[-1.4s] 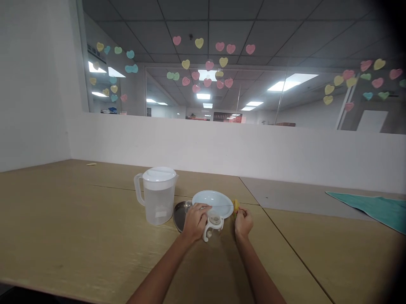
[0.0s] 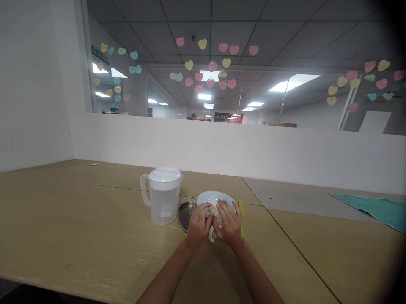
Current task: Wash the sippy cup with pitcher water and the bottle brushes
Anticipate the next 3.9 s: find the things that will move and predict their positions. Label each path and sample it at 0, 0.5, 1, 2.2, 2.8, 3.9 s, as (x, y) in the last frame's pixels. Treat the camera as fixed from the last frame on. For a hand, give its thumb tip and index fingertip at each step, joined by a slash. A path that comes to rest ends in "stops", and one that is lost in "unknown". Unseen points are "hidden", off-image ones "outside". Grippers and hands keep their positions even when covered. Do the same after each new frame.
white sippy cup lid: (214, 210) (217, 216) (220, 215) (227, 216) (226, 215) (217, 215)
left hand: (210, 215)/(212, 210) (213, 217)/(215, 213) (214, 211)/(215, 210) (223, 224)/(225, 224) (222, 228)/(217, 206) (221, 233)/(218, 208)
right hand: (217, 217)/(216, 205) (215, 216)/(214, 206) (214, 215)/(219, 203) (220, 210)/(228, 202) (226, 211)/(225, 209) (220, 212)/(217, 209)

